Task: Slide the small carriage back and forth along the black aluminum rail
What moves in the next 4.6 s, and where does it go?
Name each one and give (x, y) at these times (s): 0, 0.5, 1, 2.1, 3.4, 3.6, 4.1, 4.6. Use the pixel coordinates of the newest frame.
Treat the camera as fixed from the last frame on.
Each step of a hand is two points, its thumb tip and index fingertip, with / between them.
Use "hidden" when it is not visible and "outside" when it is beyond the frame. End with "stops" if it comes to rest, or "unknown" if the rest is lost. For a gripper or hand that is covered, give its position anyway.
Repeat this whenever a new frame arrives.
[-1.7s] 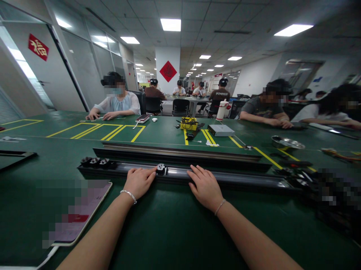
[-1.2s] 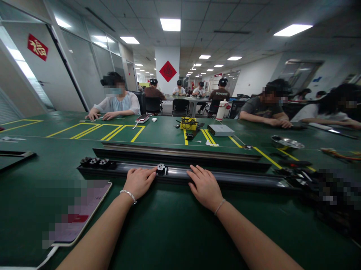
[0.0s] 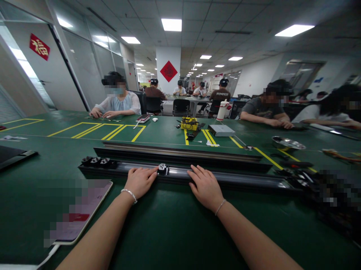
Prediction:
left hand: (156, 173)/(159, 168) (157, 173)/(159, 168) (157, 174)/(160, 168) (157, 173)/(160, 168) (163, 177)/(162, 168) stops

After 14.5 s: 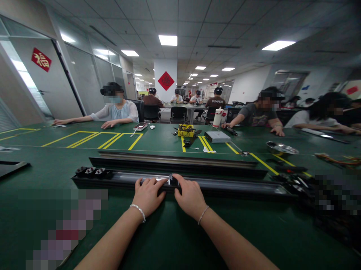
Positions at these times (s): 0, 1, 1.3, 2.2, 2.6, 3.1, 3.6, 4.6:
right hand: (177, 189)/(173, 176) (178, 189)/(174, 176) (179, 188)/(174, 176) (179, 188)/(175, 177) (179, 188)/(175, 176) (180, 186)/(176, 176) (179, 186)/(176, 177) (180, 182)/(177, 177)

